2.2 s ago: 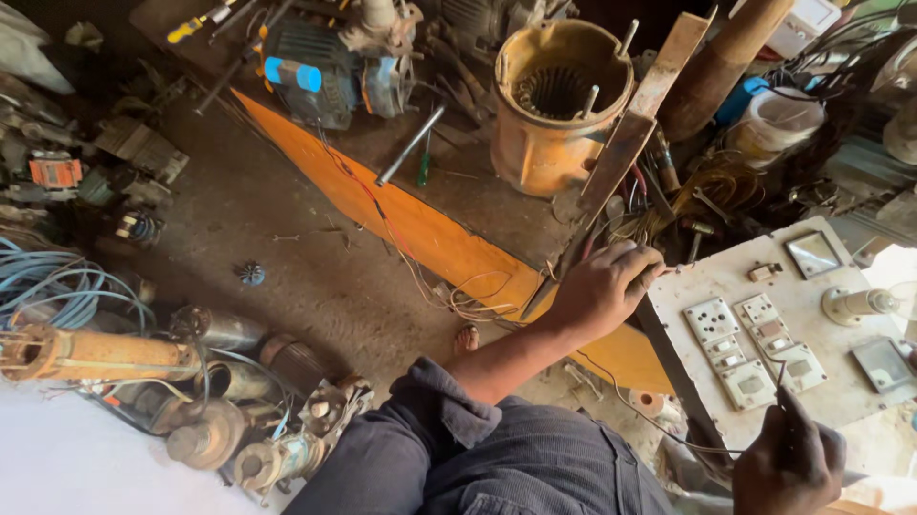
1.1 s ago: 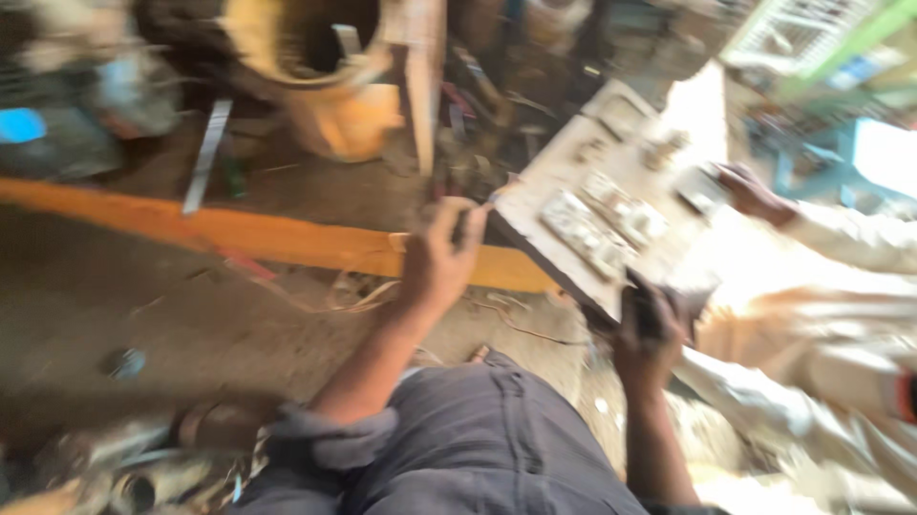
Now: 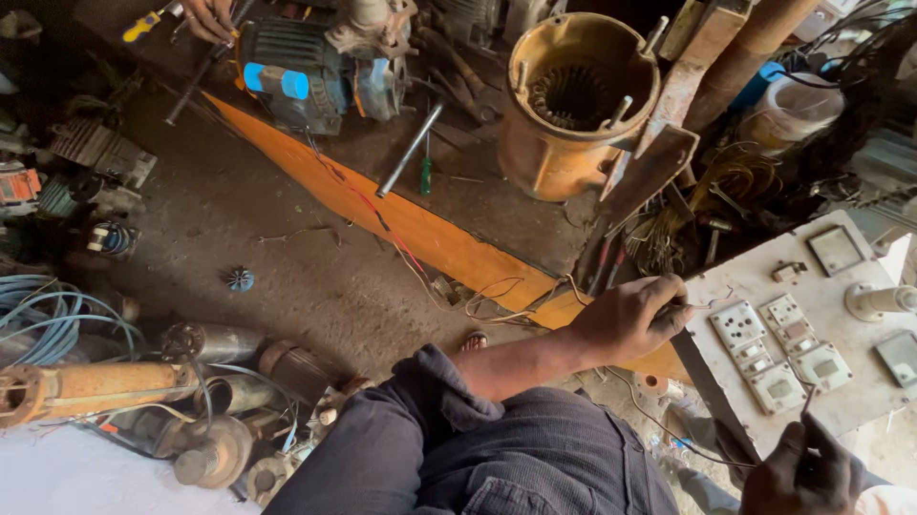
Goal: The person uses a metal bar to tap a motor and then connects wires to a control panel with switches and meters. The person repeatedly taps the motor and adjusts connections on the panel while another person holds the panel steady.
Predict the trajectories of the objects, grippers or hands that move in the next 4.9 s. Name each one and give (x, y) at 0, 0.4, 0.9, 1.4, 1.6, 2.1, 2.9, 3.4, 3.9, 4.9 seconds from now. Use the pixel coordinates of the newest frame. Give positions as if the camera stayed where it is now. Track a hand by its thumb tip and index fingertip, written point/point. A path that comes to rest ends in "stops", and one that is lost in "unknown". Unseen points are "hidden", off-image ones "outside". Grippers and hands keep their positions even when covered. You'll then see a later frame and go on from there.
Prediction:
thin red lead wire: (487, 298) (485, 299) (530, 309) (515, 311) (511, 309) (502, 304) (476, 307) stops
thin dark lead wire: (633, 401) (630, 400) (649, 412) (642, 412) (639, 411) (638, 403) (644, 390) stops
left hand: (691, 315)/(677, 298) (681, 306)/(669, 293) (711, 308)/(707, 300) (713, 306)/(708, 298) (708, 311)/(702, 303) (705, 308)/(699, 301) (728, 290)/(732, 277) (715, 288)/(724, 277) stops
right hand: (792, 437)/(799, 433) (771, 425)/(776, 418) (779, 423)/(795, 409) (768, 419)/(783, 406) (762, 412)/(773, 399) (749, 378)/(756, 364) (771, 348)/(765, 338) (759, 351)/(756, 340) stops

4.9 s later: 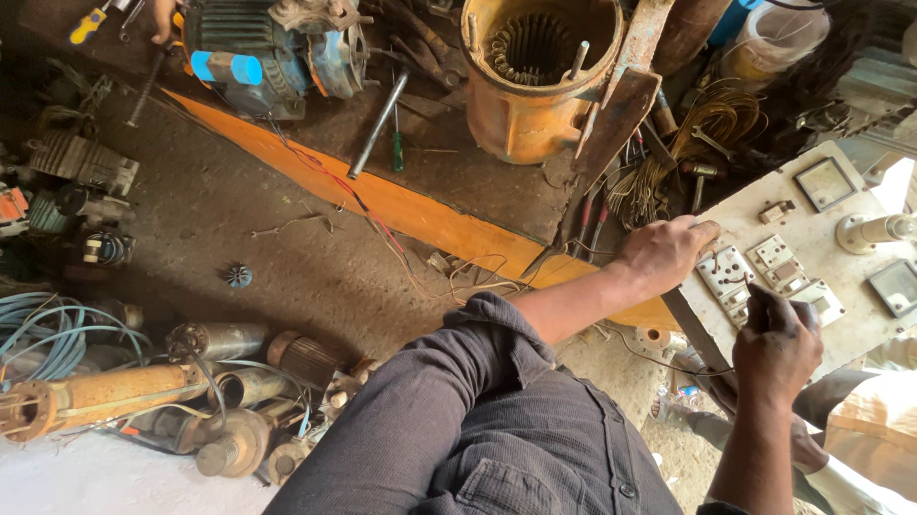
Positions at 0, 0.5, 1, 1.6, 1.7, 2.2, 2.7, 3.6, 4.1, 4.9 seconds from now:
thin red lead wire: (466, 278) (466, 277) (459, 277) (457, 283) (470, 281) (467, 275) (470, 260) hidden hidden (290, 172)
thin dark lead wire: (638, 353) (637, 354) (634, 357) (641, 357) (628, 351) (631, 363) (617, 370) (579, 387) (463, 305) (279, 177)
left hand: (702, 237)/(718, 224) (694, 236)/(716, 223) (704, 240)/(718, 231) (701, 234)/(699, 240) (697, 236)/(708, 230) (691, 259)/(678, 255) (637, 249)/(630, 247) (551, 346)/(561, 317) (373, 328)/(372, 313) (249, 190)/(250, 182)
right hand: (756, 304)/(753, 291) (755, 305)/(753, 294) (752, 309)/(751, 298) (753, 305)/(746, 292) (760, 307)/(752, 286) (778, 354)/(787, 338) (738, 377)/(745, 359) (656, 381)/(658, 369) (594, 388)/(606, 394) (398, 201)/(402, 193)

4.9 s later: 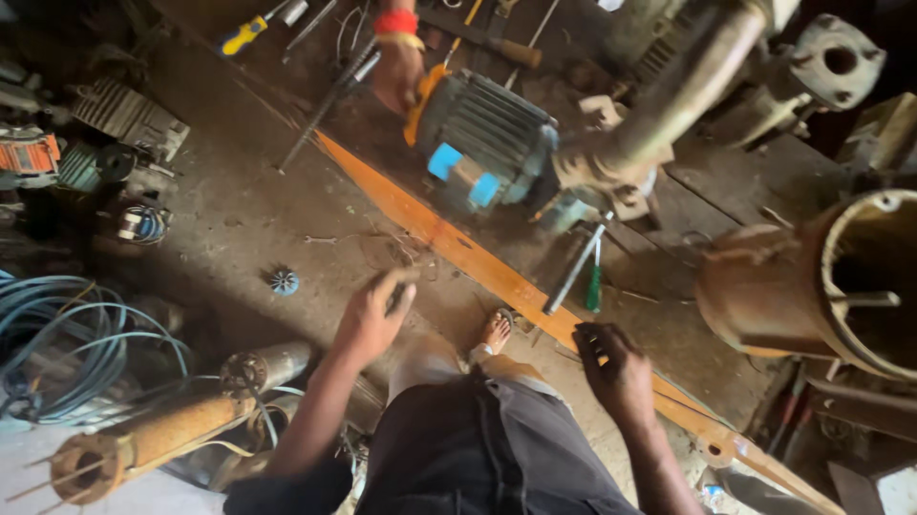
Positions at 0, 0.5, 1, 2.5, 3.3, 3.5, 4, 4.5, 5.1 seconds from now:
grey pump motor with orange fan and blue capacitor: (502, 140) (502, 140) (542, 182) (534, 178) (533, 173) (539, 187) (534, 177) (533, 171) (525, 160)
left hand: (411, 289)/(410, 277) (425, 154)/(427, 101) (467, 119)/(462, 137) (464, 149)/(463, 128) (440, 178)/(468, 112) (457, 153)/(468, 125) (436, 176)/(460, 121) (457, 145)/(472, 111) (454, 116)/(458, 88)
right hand: (578, 337)/(582, 328) (567, 302)/(573, 296) (510, 353)/(517, 353) (489, 335)/(496, 334) (488, 345)/(497, 345) (485, 340)/(494, 340) (484, 341)/(491, 342) (564, 292)/(598, 278) (644, 231)/(633, 209)

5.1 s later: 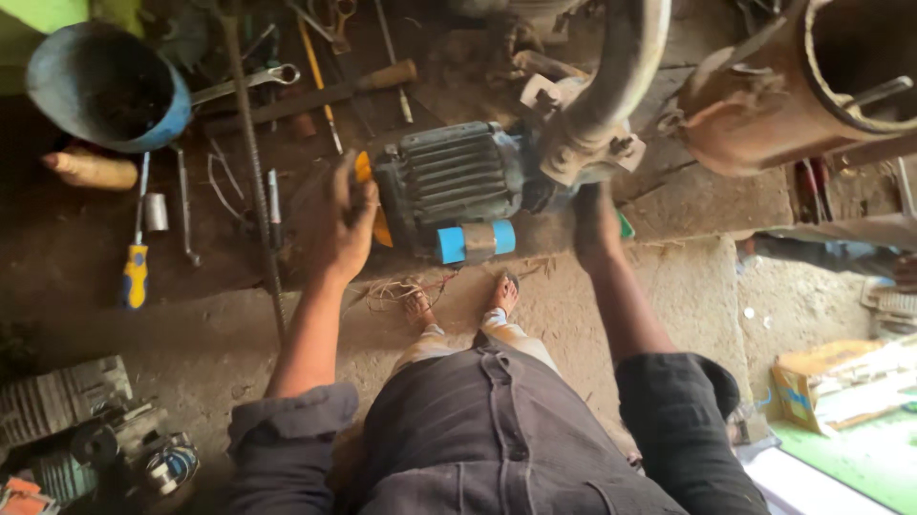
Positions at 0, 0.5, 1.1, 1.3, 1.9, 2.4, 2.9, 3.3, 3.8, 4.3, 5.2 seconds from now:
grey pump motor with orange fan and blue capacitor: (466, 175) (446, 184) (436, 186) (428, 192) (420, 196) (418, 187) (423, 189) (423, 189) (437, 190) (426, 185) (444, 203)
hammer with metal bar handle: (599, 233) (599, 233) (599, 179) (600, 260) (546, 289) (595, 294) (605, 295) (576, 315) (593, 310) (603, 318) (636, 76)
left hand: (374, 190)/(349, 159) (349, 155)/(355, 135) (310, 159)/(321, 136) (294, 165)/(303, 140) (268, 173)/(281, 143) (274, 174)/(287, 145) (279, 117)/(270, 115) (304, 157)/(310, 140) (341, 174)/(340, 150) (337, 169)/(346, 123) (376, 245)/(356, 220)
right hand: (608, 152)/(579, 136) (558, 221)/(571, 200) (587, 224)/(598, 205) (589, 295)/(580, 276) (535, 316)/(523, 338) (552, 312)/(531, 325) (592, 321)/(577, 314) (568, 345)/(574, 323) (586, 345)/(595, 323) (591, 351)/(605, 326) (590, 121)/(620, 85)

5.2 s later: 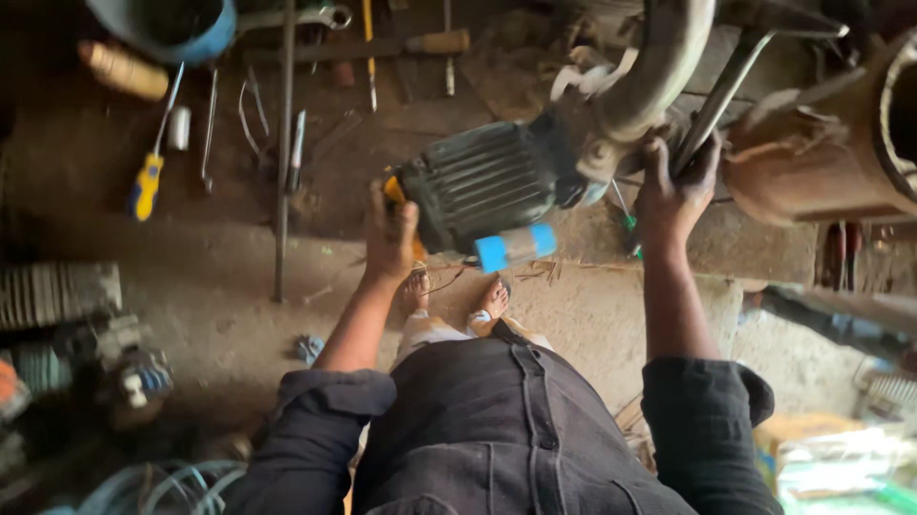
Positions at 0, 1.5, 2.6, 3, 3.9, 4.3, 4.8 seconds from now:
grey pump motor with orange fan and blue capacitor: (494, 179) (499, 177) (498, 174) (488, 180) (473, 187) (485, 179) (486, 177)
hammer with metal bar handle: (724, 93) (515, 278) (523, 320) (496, 354) (509, 288) (471, 358) (504, 377)
left hand: (413, 206)/(398, 177) (444, 236)/(422, 181) (412, 216)/(411, 189) (424, 210)/(409, 174) (415, 203)/(394, 168) (419, 215)/(399, 170) (410, 198)/(395, 164)
right hand: (660, 130)/(702, 100) (512, 310)/(514, 269) (521, 349)/(535, 312) (528, 366)/(488, 352) (550, 293)/(501, 276) (486, 346)/(501, 344) (517, 390)/(494, 367)

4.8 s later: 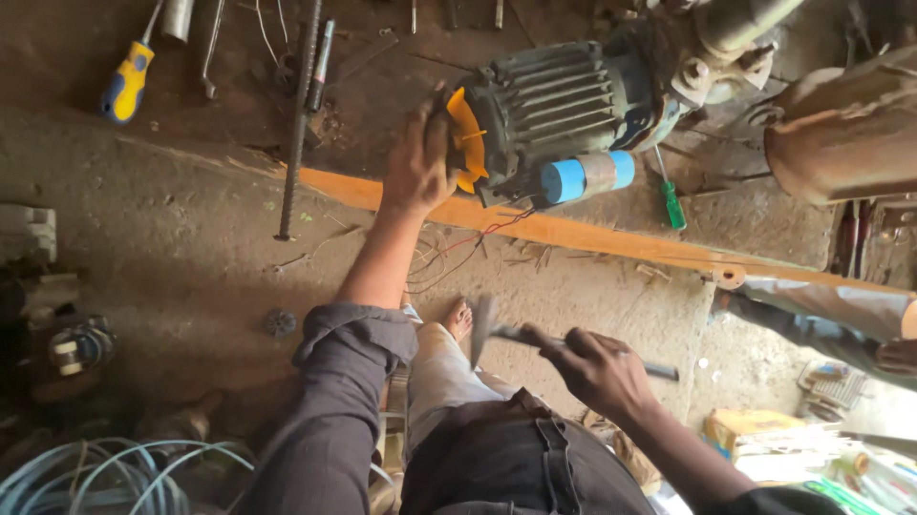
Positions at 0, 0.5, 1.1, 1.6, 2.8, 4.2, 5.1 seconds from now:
grey pump motor with orange fan and blue capacitor: (566, 103) (564, 97) (578, 137) (580, 147) (558, 128) (480, 126) (480, 126)
hammer with metal bar handle: (537, 340) (562, 318) (526, 48) outside (721, 233) (721, 223) (721, 223)
thin red lead wire: (470, 240) (470, 240) (470, 240) hidden hidden (535, 236) hidden
thin dark lead wire: (447, 270) (447, 270) (447, 270) hidden hidden (438, 288) hidden
left hand: (452, 135)/(444, 92) (459, 150)/(417, 97) (499, 181)/(481, 145) (502, 216)/(476, 181) (451, 216)/(443, 130) (580, 263)/(563, 215) (636, 304)/(661, 275)
right hand: (548, 356)/(528, 328) (569, 345)/(577, 303) (564, 79)/(527, 36) outside (719, 285)/(739, 246) (620, 362)/(627, 348) (709, 439)/(710, 426)

